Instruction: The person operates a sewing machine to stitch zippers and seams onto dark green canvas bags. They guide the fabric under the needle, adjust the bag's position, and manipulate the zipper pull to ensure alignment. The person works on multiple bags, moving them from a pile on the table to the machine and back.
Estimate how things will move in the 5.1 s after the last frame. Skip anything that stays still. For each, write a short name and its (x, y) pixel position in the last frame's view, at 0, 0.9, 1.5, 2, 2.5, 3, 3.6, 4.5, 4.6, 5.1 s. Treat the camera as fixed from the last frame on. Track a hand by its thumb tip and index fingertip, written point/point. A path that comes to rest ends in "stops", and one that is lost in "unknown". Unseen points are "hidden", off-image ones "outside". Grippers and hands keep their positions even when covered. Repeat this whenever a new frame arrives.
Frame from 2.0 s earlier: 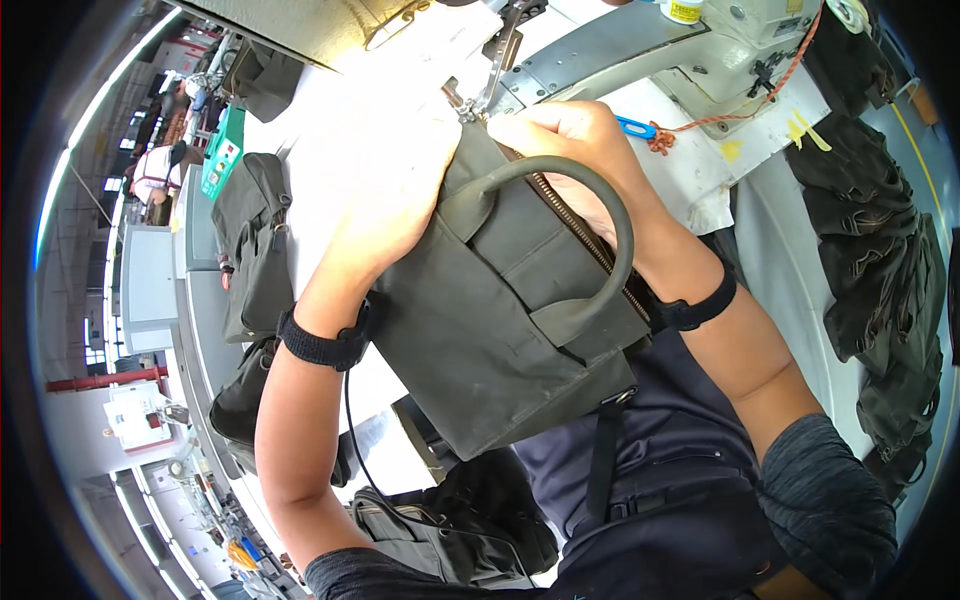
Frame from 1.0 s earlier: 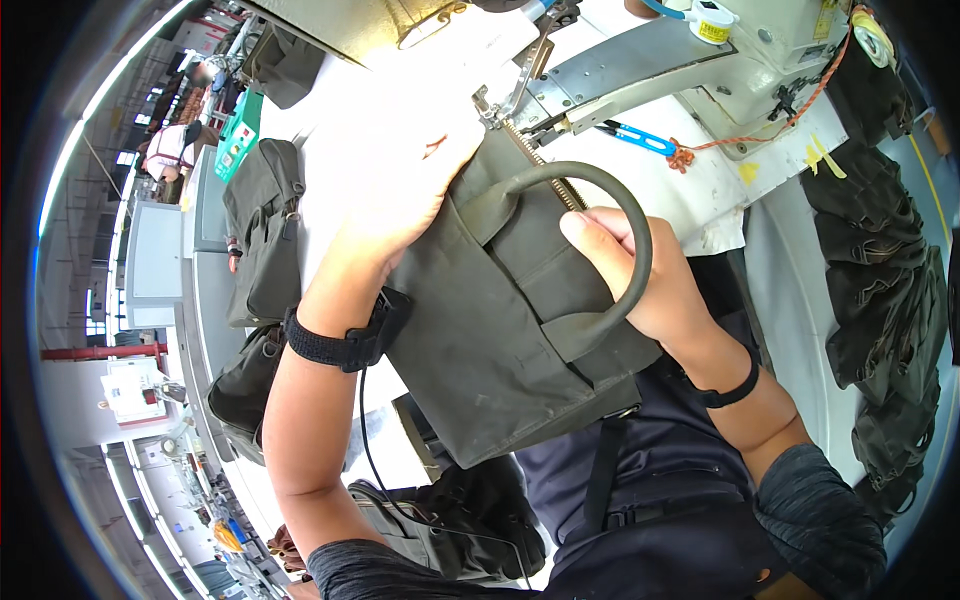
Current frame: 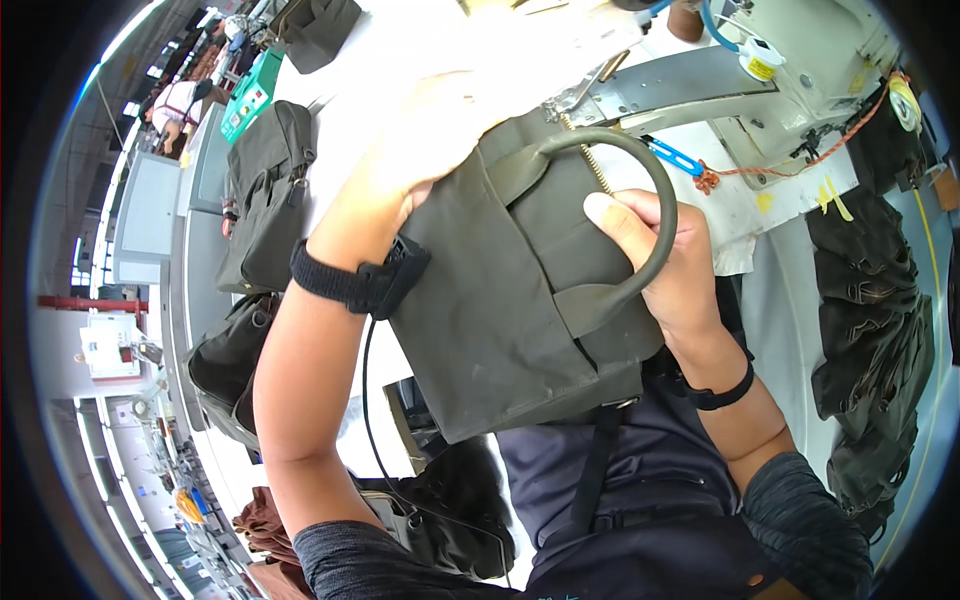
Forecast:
dark green canvas bag with handles and brass zipper: (518, 277) (522, 263) (539, 284) (530, 281) (527, 270) (514, 264) (459, 250) (531, 223) (525, 218) (515, 217)
left hand: (524, 90)/(539, 71) (510, 94)/(541, 82) (627, 362)/(632, 331) (597, 325)/(618, 325) (598, 329)/(621, 335) (601, 334)/(618, 338) (632, 286)/(653, 231) (644, 354)/(581, 239) (655, 361)/(583, 242) (659, 360)/(576, 239)
right hand: (591, 204)/(589, 225) (645, 256)/(643, 285) (615, 291)/(625, 306) (614, 295)/(604, 311) (640, 277)/(630, 331) (611, 297)/(629, 332) (615, 295)/(608, 322) (629, 304)/(637, 352) (629, 309)/(641, 355) (615, 318)/(639, 363)

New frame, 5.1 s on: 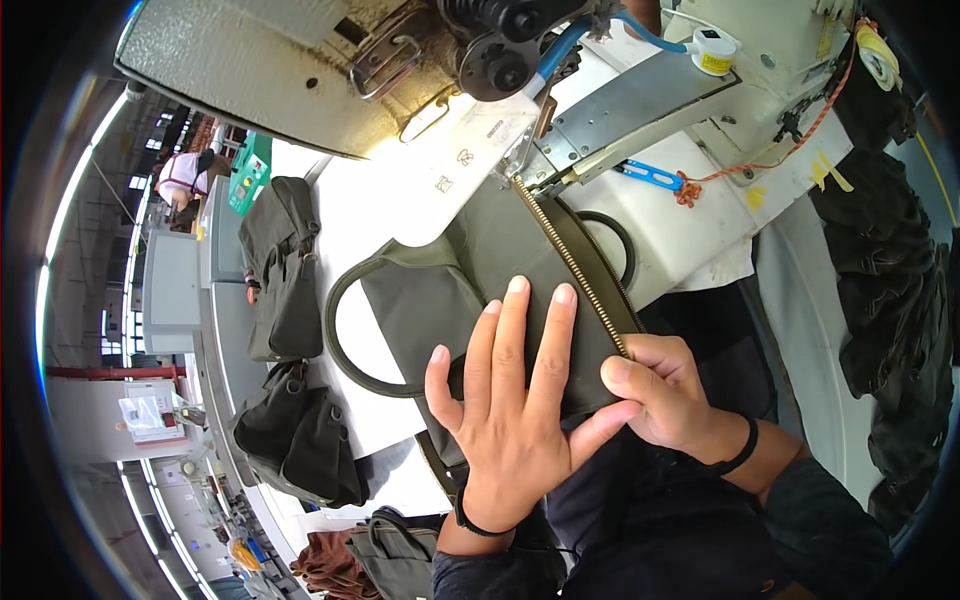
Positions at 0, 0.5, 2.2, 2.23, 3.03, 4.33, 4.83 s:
dark green canvas bag with handles and brass zipper: (487, 285) (472, 271) (402, 231) (399, 226) (407, 238) (399, 235) (394, 234)
left hand: (642, 401)/(547, 297) (629, 371)/(530, 264) (528, 240)/(476, 198) (525, 240)/(481, 202) (512, 234)/(512, 219) (489, 201)/(490, 188) (488, 195)/(488, 183)
right hand: (598, 363)/(631, 399) (587, 330)/(624, 370) (514, 198)/(535, 246) (515, 195)/(536, 244) (531, 205)/(527, 235) (515, 156)/(524, 175) (517, 153)/(529, 173)

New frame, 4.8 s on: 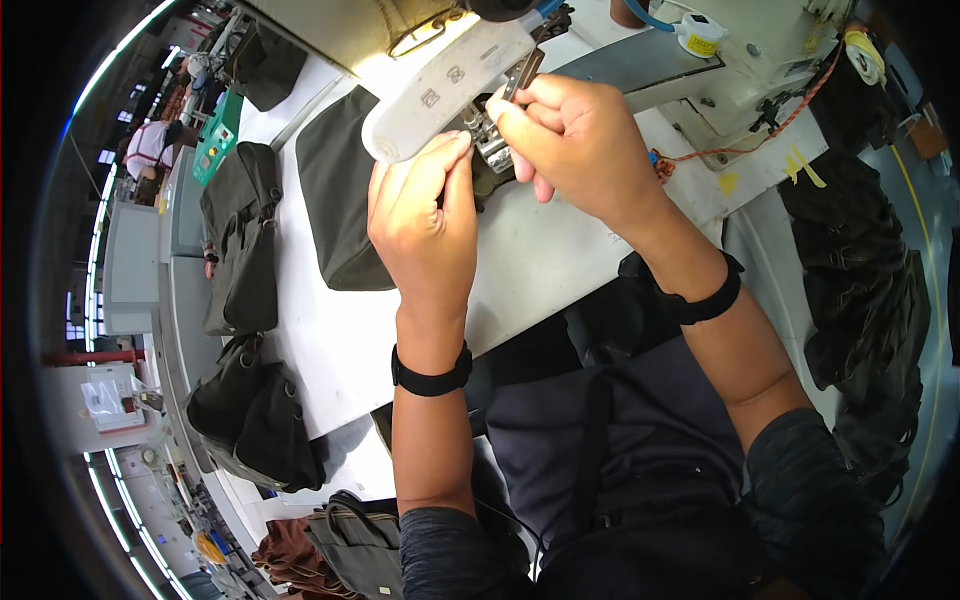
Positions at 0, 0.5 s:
dark green canvas bag with handles and brass zipper: (360, 187) (372, 203)

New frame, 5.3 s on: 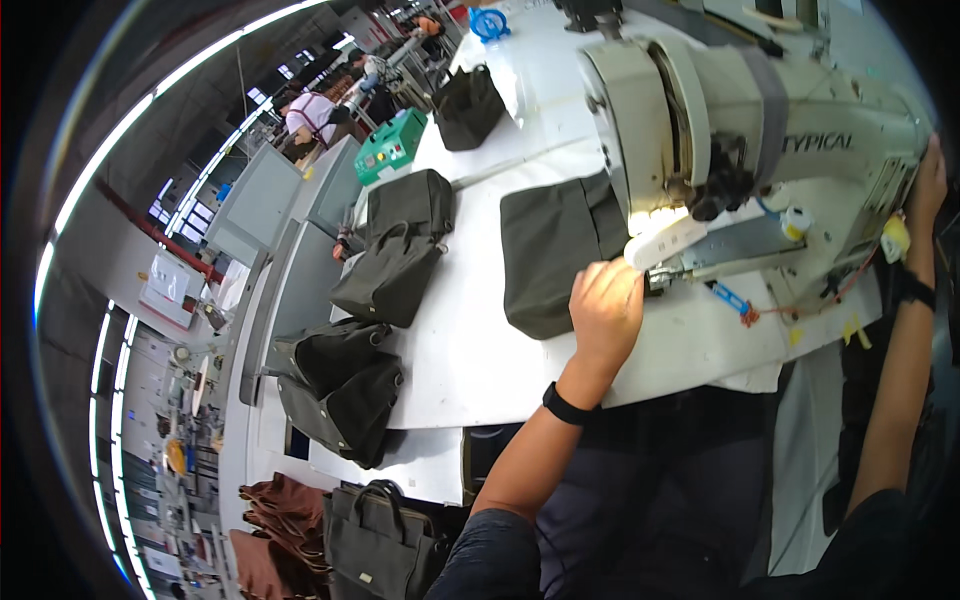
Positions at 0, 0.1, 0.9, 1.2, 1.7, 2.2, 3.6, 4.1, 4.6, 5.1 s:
dark green canvas bag with handles and brass zipper: (562, 247) (555, 250) (561, 271) (592, 337) (597, 371) (613, 380) (636, 363) stops
left hand: (639, 275)/(640, 268) (635, 275)/(635, 269) (520, 311)/(519, 293) (573, 418)/(560, 422) (625, 268)/(624, 268) (619, 269)/(612, 254) (636, 287)/(631, 256) (638, 288)/(645, 241) (647, 284)/(651, 237) (649, 278)/(638, 259)

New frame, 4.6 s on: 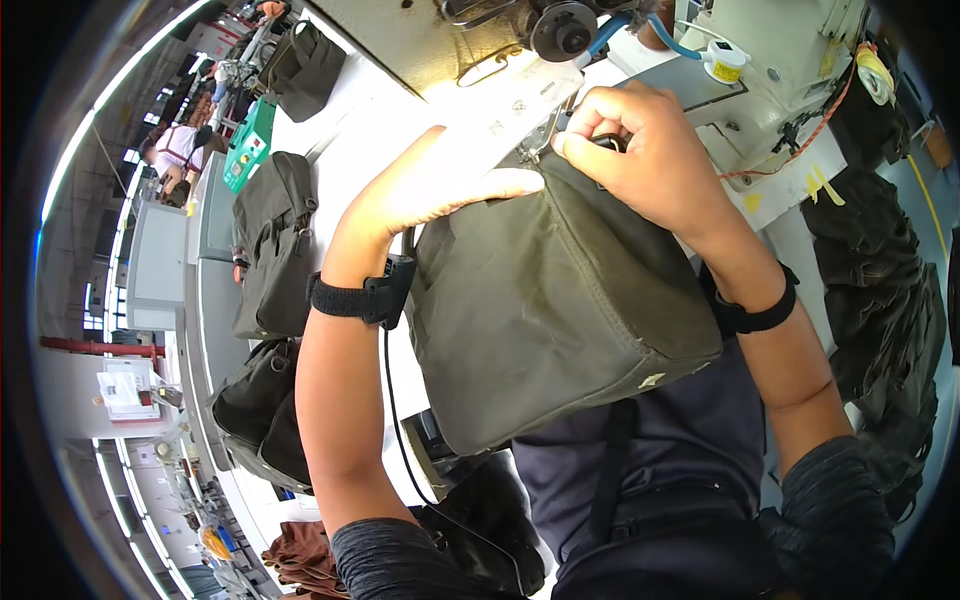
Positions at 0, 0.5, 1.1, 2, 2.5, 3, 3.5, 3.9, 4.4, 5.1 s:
dark green canvas bag with handles and brass zipper: (552, 300) (545, 302) (548, 298) (468, 252) (429, 227) (434, 228) (441, 229) (438, 226) (418, 219) (440, 222)
left hand: (534, 188)/(527, 124) (535, 179)/(515, 158) (528, 175)/(498, 174) (410, 214)/(427, 165) (518, 263)/(516, 178) unknown
right hand: (567, 144)/(589, 149) (563, 137)/(593, 143) (569, 130)/(592, 138) (542, 223)/(542, 204) (554, 207)/(539, 218) (542, 143)/(549, 201) (566, 196)/(552, 220) (566, 191)/(550, 214) (552, 199)/(528, 201) (550, 220)/(544, 221)

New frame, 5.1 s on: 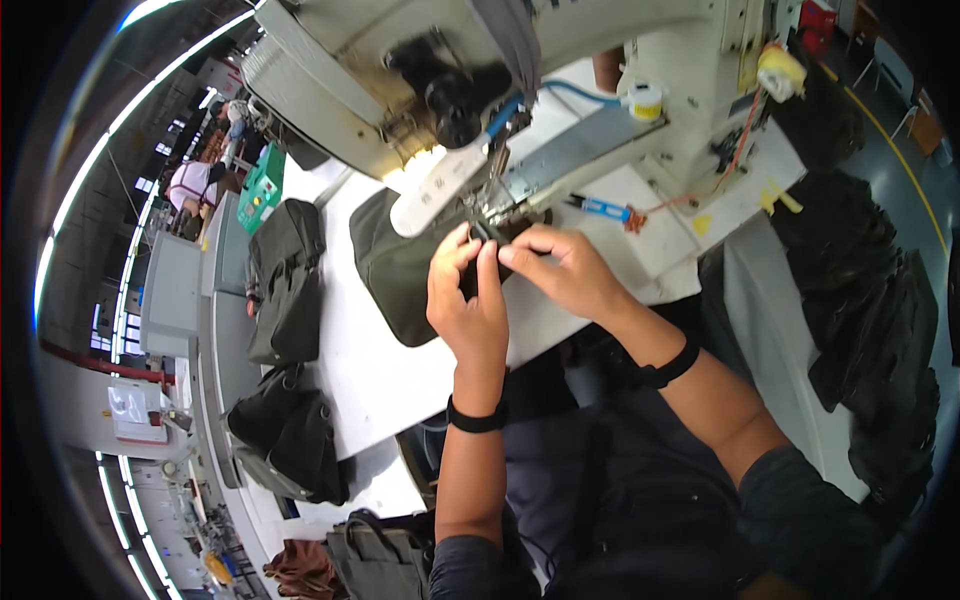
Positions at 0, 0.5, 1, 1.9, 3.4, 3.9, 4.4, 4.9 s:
dark green canvas bag with handles and brass zipper: (420, 262) (417, 273) (423, 262) (427, 251) (422, 252) (419, 233) stops
left hand: (491, 249)/(476, 248) (488, 246)/(476, 245) (476, 231)/(471, 237) (459, 207)/(460, 208) (495, 272)/(480, 220) (476, 270)/(483, 223) stops
right hand: (507, 257)/(505, 259) (511, 261)/(505, 265) (508, 247)/(509, 259) (490, 227)/(531, 241) (505, 210)/(519, 247) (525, 194)/(519, 190) (504, 202)/(512, 193) (502, 194)/(512, 188)

